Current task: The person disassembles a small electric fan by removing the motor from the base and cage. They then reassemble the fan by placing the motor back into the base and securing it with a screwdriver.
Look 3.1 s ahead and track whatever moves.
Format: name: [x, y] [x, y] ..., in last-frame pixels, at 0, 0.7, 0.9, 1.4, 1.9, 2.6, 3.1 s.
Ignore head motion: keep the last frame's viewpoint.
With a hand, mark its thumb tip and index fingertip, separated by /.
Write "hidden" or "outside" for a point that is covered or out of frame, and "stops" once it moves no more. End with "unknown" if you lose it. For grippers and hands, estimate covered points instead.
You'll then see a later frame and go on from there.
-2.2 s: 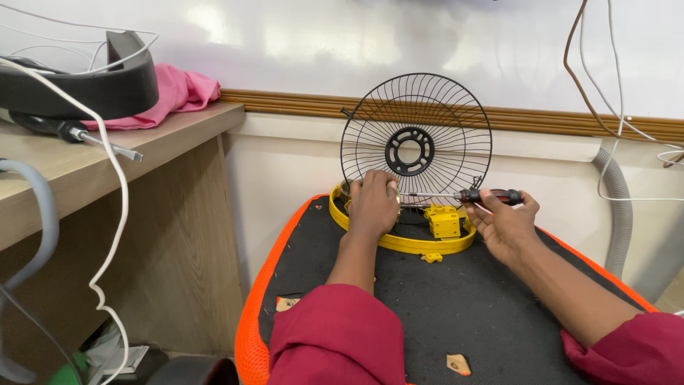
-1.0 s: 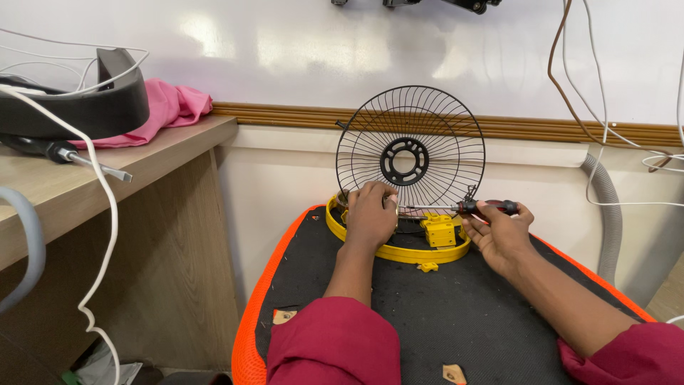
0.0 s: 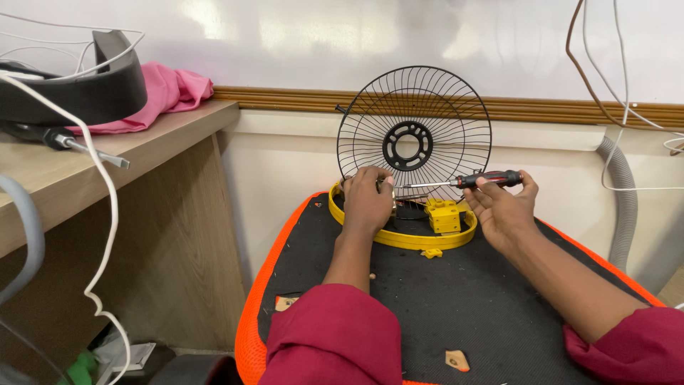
black and red screwdriver: [470, 181] [474, 179] [474, 186] [470, 190] stops
right hand: [480, 183]/[520, 172] [480, 174]/[521, 166] [480, 188]/[519, 181] [477, 191]/[517, 184] [475, 193]/[509, 189] [473, 196]/[500, 191] [482, 195]/[504, 186]

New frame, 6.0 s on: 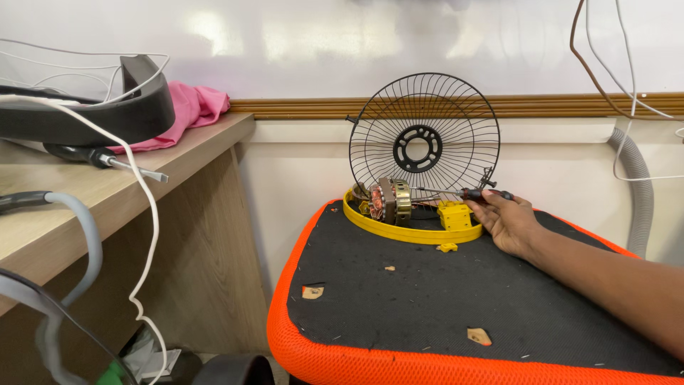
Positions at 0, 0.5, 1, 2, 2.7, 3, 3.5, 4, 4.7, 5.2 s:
black and red screwdriver: [470, 194] [473, 193] [477, 193] [487, 183] [494, 188] [491, 190] [484, 186] [483, 190] [486, 189] [480, 191]
metal fan motor: [390, 200] [390, 200] [396, 196] [403, 185] [410, 180] [407, 181] [399, 179] [399, 182] [400, 188] [397, 192]
right hand: [485, 191]/[479, 196] [487, 193]/[484, 196] [495, 191]/[498, 192] [496, 186]/[523, 180] [504, 189]/[525, 188] [502, 192]/[531, 190] [497, 191]/[525, 184] [496, 190]/[517, 185] [501, 191]/[522, 185] [493, 190]/[520, 186]

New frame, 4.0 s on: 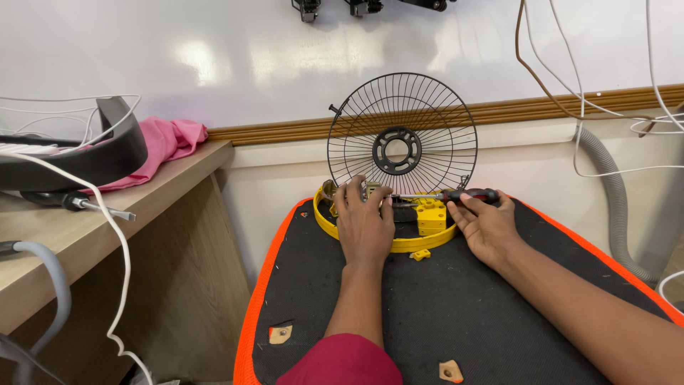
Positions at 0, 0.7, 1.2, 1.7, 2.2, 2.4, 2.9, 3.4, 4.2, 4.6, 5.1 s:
black and red screwdriver: [453, 196] [455, 195] [451, 197] [456, 195] [456, 195] [458, 193] [460, 194] [454, 197] [450, 186] [447, 189] [436, 157]
left hand: [388, 202]/[388, 195] [388, 206]/[377, 189] [385, 206]/[374, 191] [388, 208]/[376, 190] [391, 212]/[378, 190] [389, 211]/[377, 190] [390, 212]/[378, 190] [388, 210]/[375, 188] [382, 207]/[366, 187] stops
right hand: [463, 195]/[485, 189] [467, 196]/[488, 189] [462, 196]/[488, 190] [469, 197]/[497, 190] [468, 195]/[498, 186] [465, 195]/[501, 184] [475, 193]/[503, 186] [467, 197]/[491, 193] [469, 187]/[498, 178] [469, 191]/[493, 181] [437, 159]/[481, 132]

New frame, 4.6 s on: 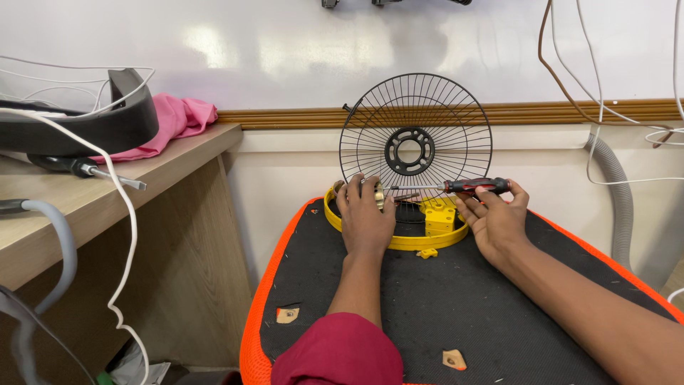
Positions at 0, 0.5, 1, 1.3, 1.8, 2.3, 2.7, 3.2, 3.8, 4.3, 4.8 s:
black and red screwdriver: [457, 186] [449, 152] [451, 174] [450, 176] [454, 184] [450, 194] [458, 190] [471, 188] stops
metal fan motor: [376, 198] [371, 196] [371, 196] [370, 197] [372, 197] [372, 196] [373, 195] [377, 199] [381, 204] [386, 212] [391, 211]
left hand: [390, 201]/[374, 179] [388, 198]/[371, 179] [388, 198]/[370, 178] [387, 199]/[368, 178] [387, 200]/[369, 180] [388, 200]/[370, 178] [387, 200]/[374, 180] [364, 184]/[358, 176] [366, 181]/[362, 182] [362, 183]/[366, 191] [371, 190]/[371, 194]
right hand: [480, 189]/[505, 180] [451, 155]/[497, 130] [458, 180]/[495, 164] [462, 180]/[494, 170] [475, 178]/[492, 173] [481, 184]/[473, 199] [491, 178]/[485, 194] [505, 174]/[497, 193] [510, 175]/[498, 194] [500, 164]/[498, 185] [484, 169]/[492, 175]

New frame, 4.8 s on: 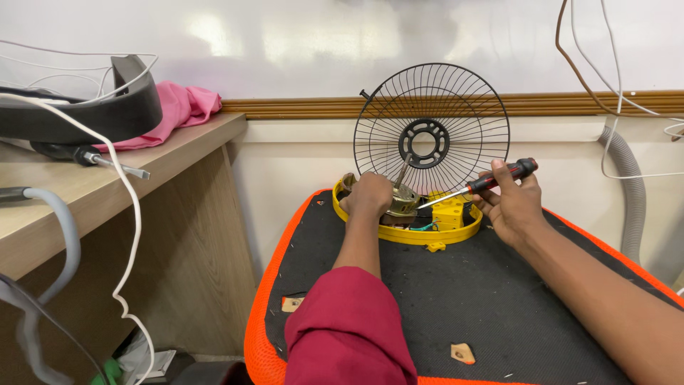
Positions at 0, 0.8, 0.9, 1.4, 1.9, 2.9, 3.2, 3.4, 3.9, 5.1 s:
black and red screwdriver: [483, 183] [480, 156] [478, 140] [432, 114] [420, 115] [427, 109] [426, 112] [422, 109] [427, 109] [419, 109]
left hand: [379, 182]/[378, 187] [399, 168]/[399, 175] [403, 172]/[404, 175] [399, 173]/[398, 173] [399, 174]/[398, 175] [397, 175]/[397, 171] stops
right hand: [496, 162]/[504, 168] [480, 135]/[503, 123] [475, 119]/[508, 94] [429, 98]/[457, 55] [423, 90]/[434, 50] [434, 85]/[448, 49] [429, 86]/[445, 52] [429, 83]/[438, 46] [430, 90]/[450, 54] [424, 81]/[434, 48]

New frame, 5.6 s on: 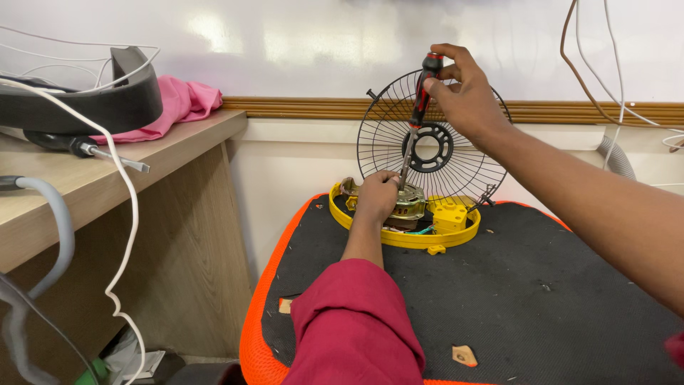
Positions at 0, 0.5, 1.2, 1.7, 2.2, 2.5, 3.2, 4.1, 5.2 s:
black and red screwdriver: [419, 110] [423, 111] [423, 111] [422, 111] [425, 112] [425, 112] [417, 115] [474, 215] [472, 227]
left hand: [396, 177]/[397, 176] [396, 178]/[396, 177] [397, 178]/[398, 178] [396, 178]/[398, 178] [396, 178]/[398, 177] [396, 178]/[397, 178] [396, 179]/[396, 178] [398, 179]/[402, 178] [409, 173]/[409, 174]
right hand: [426, 84]/[435, 48] [430, 87]/[443, 52] [429, 90]/[445, 53] [424, 92]/[444, 52] [428, 94]/[447, 55] [429, 90]/[446, 53] [421, 88]/[431, 54] [453, 178]/[449, 166] [437, 213]/[437, 187]

